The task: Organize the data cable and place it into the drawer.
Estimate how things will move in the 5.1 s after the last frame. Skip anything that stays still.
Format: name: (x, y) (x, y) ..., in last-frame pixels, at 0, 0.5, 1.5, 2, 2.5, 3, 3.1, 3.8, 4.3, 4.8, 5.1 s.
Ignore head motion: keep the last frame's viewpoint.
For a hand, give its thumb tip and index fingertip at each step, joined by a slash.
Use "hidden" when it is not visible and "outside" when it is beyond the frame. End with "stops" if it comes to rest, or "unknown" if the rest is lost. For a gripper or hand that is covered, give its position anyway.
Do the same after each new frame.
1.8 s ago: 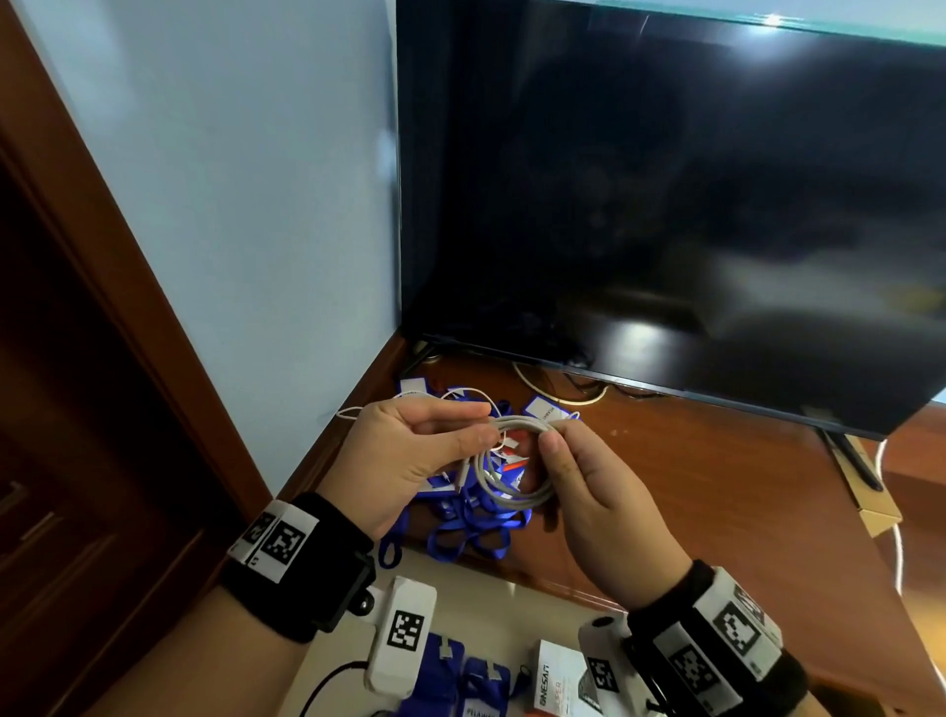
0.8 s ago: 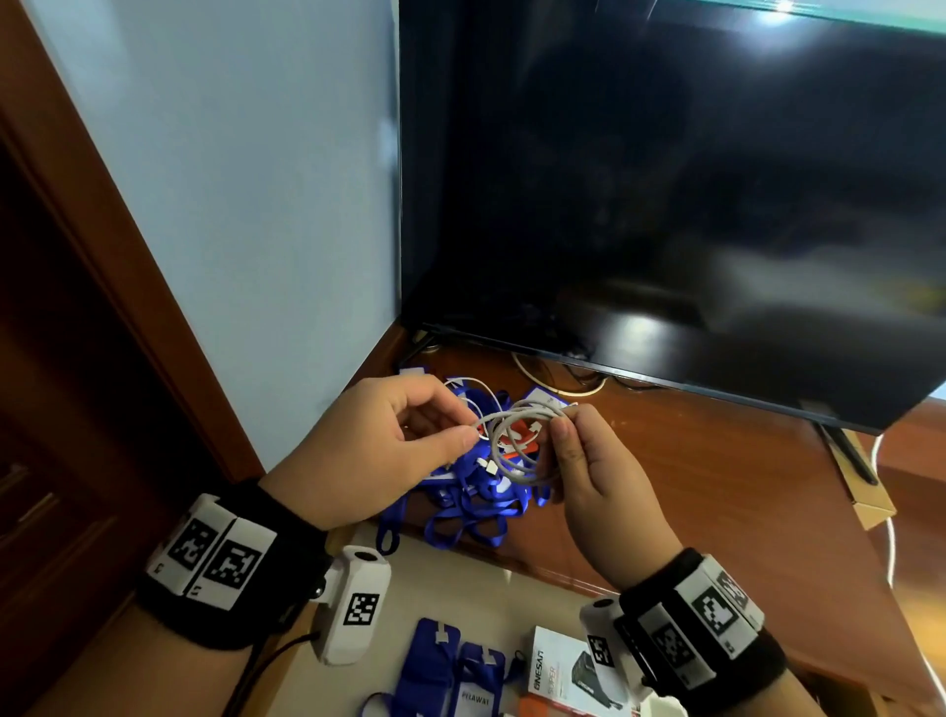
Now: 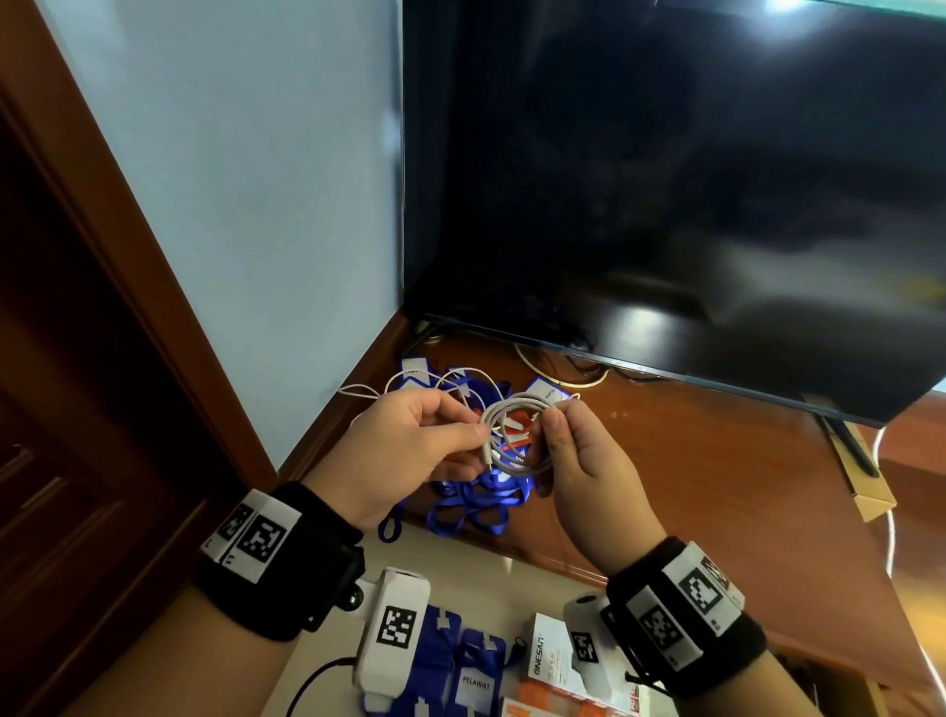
white data cable: (519, 435) (511, 425) (497, 403) (452, 461) (404, 483) (382, 513) (381, 516) (386, 506) (405, 487) (410, 476) (407, 475)
left hand: (480, 433)/(480, 429) (499, 418)/(481, 412) (459, 420)/(484, 398) (399, 471)/(418, 461) (355, 493)/(375, 488) (342, 498)/(369, 509) (337, 501)/(368, 511) (351, 473)/(362, 500) (366, 451)/(373, 481) (376, 443)/(377, 467) (381, 447)/(380, 463)
right hand: (545, 413)/(537, 446) (541, 403)/(516, 432) (532, 392)/(500, 394) (478, 438)/(463, 453) (429, 465)/(415, 471) (409, 502)/(393, 512) (408, 505)/(392, 514) (418, 490)/(390, 490) (438, 477)/(424, 466) (442, 468)/(429, 463) (435, 459)/(433, 438)

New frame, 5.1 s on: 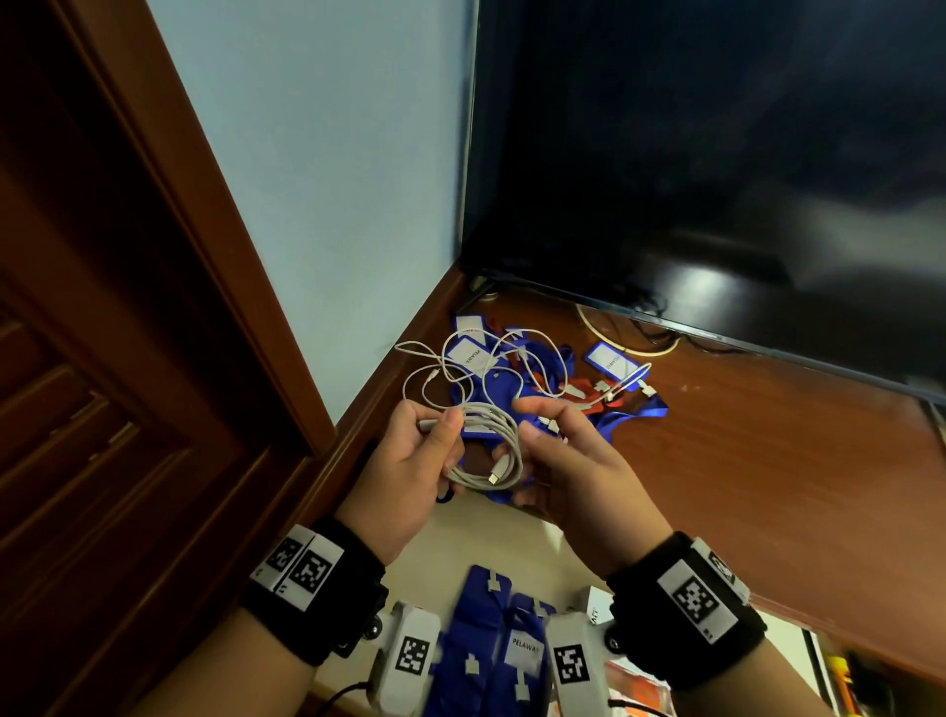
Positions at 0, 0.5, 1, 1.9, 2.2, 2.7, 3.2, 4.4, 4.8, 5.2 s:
white data cable: (483, 446) (480, 458) (435, 490) (438, 508) (415, 562) (395, 600) (381, 611) (370, 615) (370, 615) hidden
white data cable: (455, 365) (455, 365) (455, 365) (455, 365) (455, 365) (455, 365) (455, 365) (455, 365) (457, 362) (464, 286)
left hand: (457, 415)/(452, 431) (460, 424)/(449, 440) (436, 454)/(419, 467) (425, 473)/(417, 486) (407, 533)/(398, 543) (367, 609)/(363, 622) (351, 598)/(350, 606) (451, 428)/(441, 403) (438, 420)/(440, 417) (440, 231)/(450, 233)
right hand: (516, 433)/(512, 408) (490, 501)/(489, 485) (459, 525)/(462, 501) (508, 528)/(493, 521) (470, 562)/(457, 555) (438, 583)/(424, 583) (408, 586)/(391, 587) (509, 492)/(503, 494) (540, 445)/(528, 433) (511, 346)/(531, 258)

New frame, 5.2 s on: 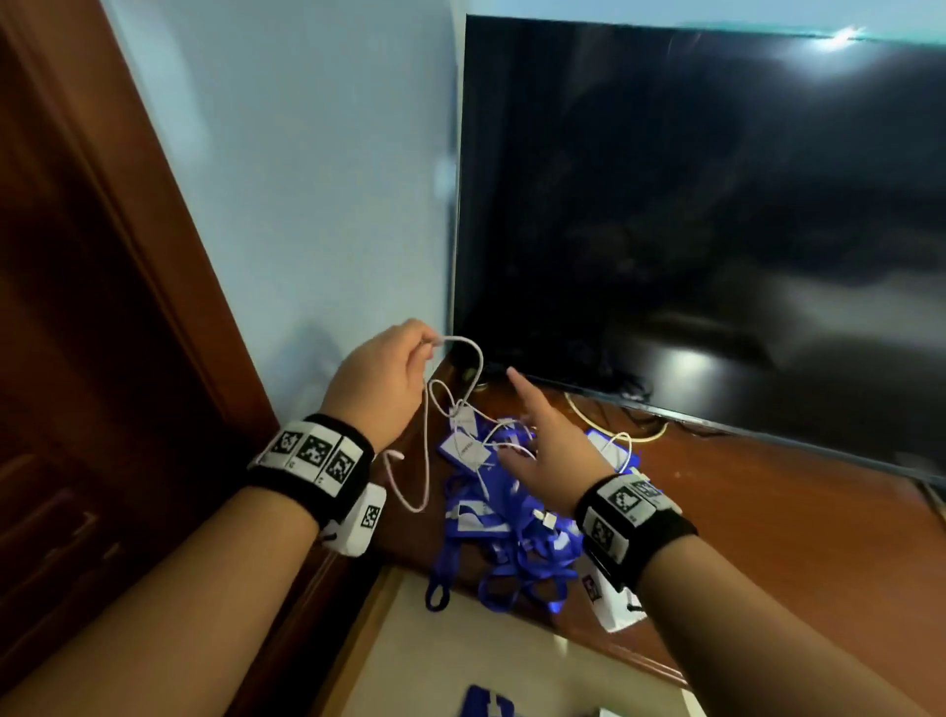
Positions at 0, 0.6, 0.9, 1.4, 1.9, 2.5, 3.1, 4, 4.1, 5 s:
white data cable: (451, 392) (573, 269) (623, 266) (652, 147) (603, 276) (740, 234) (649, 338) (748, 319) (763, 320) (691, 338)
thin white cable: hidden (597, 494) (597, 494) (649, 536) (802, 687) (740, 553) outside hidden hidden outside
left hand: (426, 346)/(436, 345) (566, 118)/(593, 118) outside outside (506, 350)/(537, 330) (741, 269)/(733, 287) (472, 286)/(469, 315) (775, 358)/(741, 358) (768, 327)/(737, 370) (688, 297)/(671, 338)
right hand: (497, 448)/(512, 365) (602, 278)/(594, 252) (654, 254)/(640, 270) (682, 303)/(674, 343) (731, 295)/(767, 323) (787, 227)/(762, 250) (868, 417)/(892, 463) (795, 319)/(779, 371) (793, 321)/(781, 368) (686, 404)/(683, 372)

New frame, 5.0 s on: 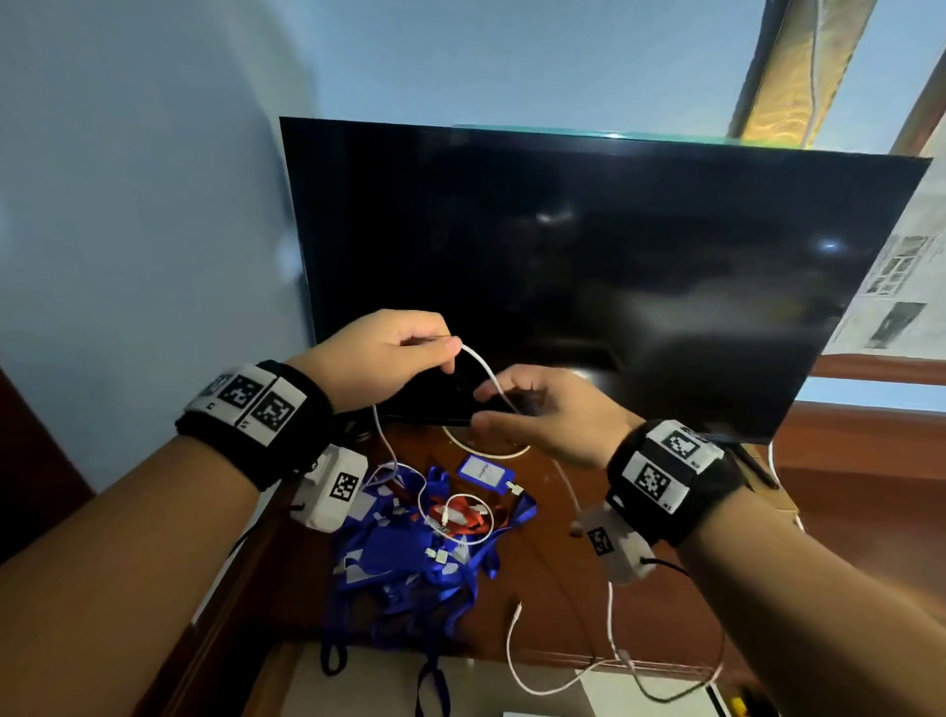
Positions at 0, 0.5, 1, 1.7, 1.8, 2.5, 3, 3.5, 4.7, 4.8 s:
white data cable: (485, 367) (453, 364) (455, 440) (479, 391) (477, 382) (516, 453) (447, 416) (553, 390) (539, 372) (545, 379)
left hand: (458, 339)/(454, 372) (381, 345)/(385, 365) (440, 390)/(444, 417) (424, 355)/(432, 381) (423, 347)/(435, 366) (491, 475)/(502, 480) (447, 359)/(409, 414) (487, 441)/(448, 501) (464, 463)/(431, 524) (472, 465)/(435, 526)
right hand: (475, 421)/(478, 395) (523, 397)/(521, 423) (515, 396)/(505, 427) (519, 444)/(544, 487) (516, 435)/(544, 488) (528, 377)/(511, 387) (472, 414)/(474, 471) (620, 262)/(599, 288) (618, 269)/(597, 284) (601, 287)/(578, 302)

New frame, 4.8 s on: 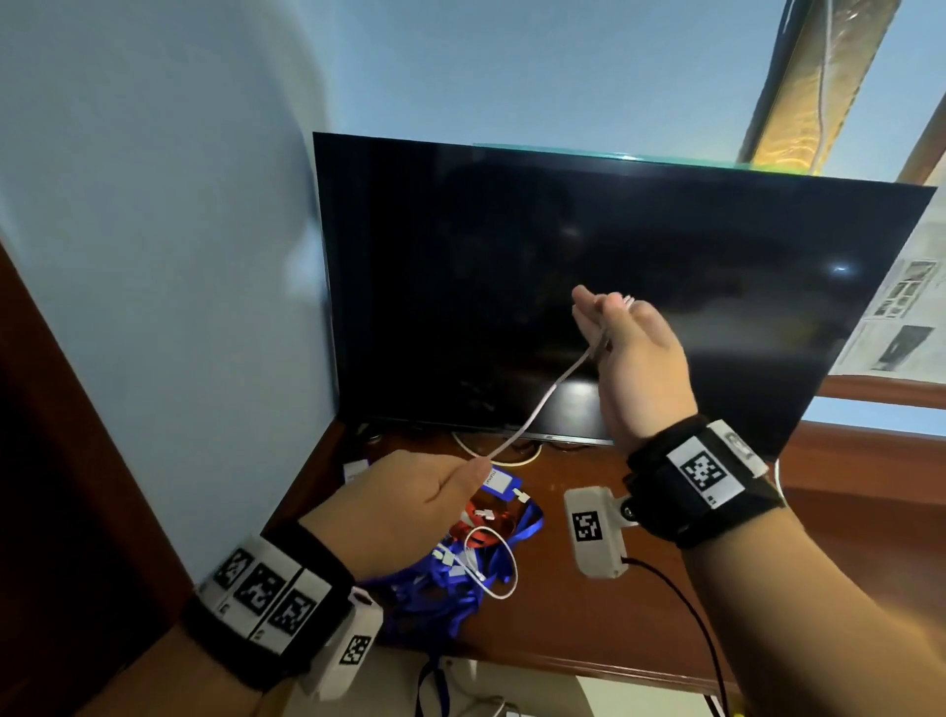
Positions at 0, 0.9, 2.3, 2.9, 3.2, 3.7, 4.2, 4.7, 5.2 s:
white data cable: (557, 383) (567, 342) (546, 415) (496, 529) (521, 429) (514, 477) (492, 479) stops
left hand: (487, 460)/(450, 517) (505, 402)/(487, 463) (498, 464)/(484, 527) (442, 427)/(408, 482) (451, 460)/(442, 518) (494, 485)/(449, 525) (450, 449)/(431, 512) (452, 500)/(457, 540) (412, 537)/(409, 549)
right hand: (612, 299)/(591, 312) (606, 281)/(580, 319) (567, 355)/(542, 376) (486, 466)/(495, 545) (548, 387)/(536, 421) (512, 450)/(516, 480) (507, 440)/(496, 480) (517, 439)/(492, 474) (513, 458)/(513, 501)

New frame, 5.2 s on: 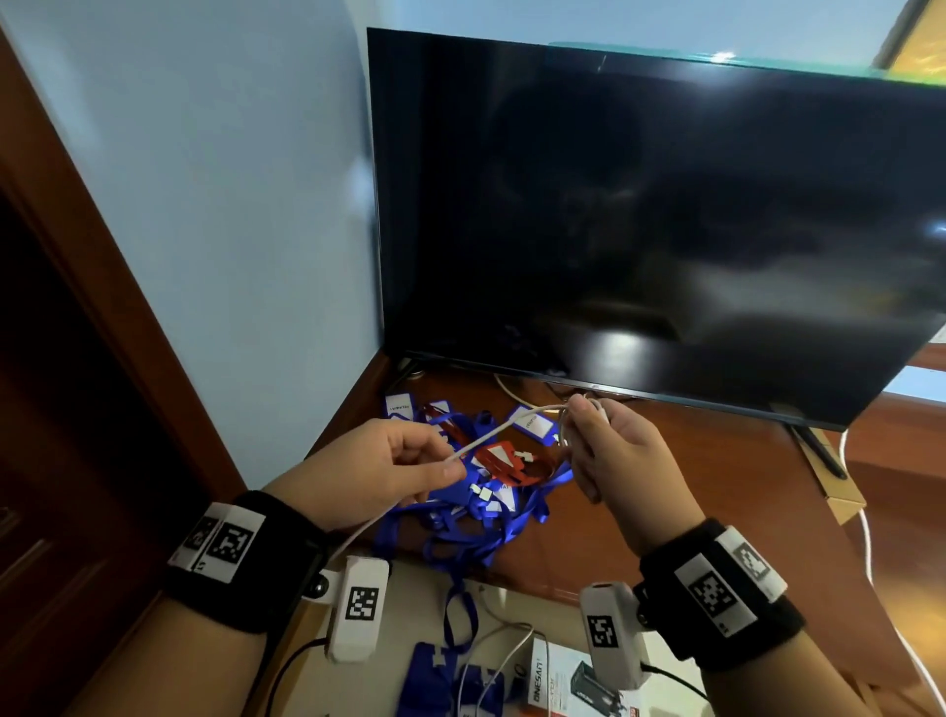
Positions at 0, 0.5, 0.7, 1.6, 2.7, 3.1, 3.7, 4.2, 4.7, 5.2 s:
white data cable: (547, 415) (531, 409) (519, 411) (533, 466) (463, 523) (460, 506) (455, 517) (448, 537) (466, 524) (463, 511)
left hand: (463, 467)/(460, 478) (472, 428)/(467, 443) (469, 429)/(456, 451) (509, 534)/(516, 506) (425, 500)/(440, 493) (427, 516)/(435, 496) (433, 506)/(426, 488) (451, 531)/(430, 494) (433, 528)/(467, 519) (441, 513)/(472, 508)
right hand: (574, 397)/(570, 442) (547, 410)/(553, 448) (544, 399)/(542, 446) (520, 445)/(527, 461) (466, 485)/(472, 517) (477, 467)/(469, 497) (472, 479)/(472, 514) (464, 505)/(450, 540) (492, 488)/(483, 529) (493, 470)/(482, 510)

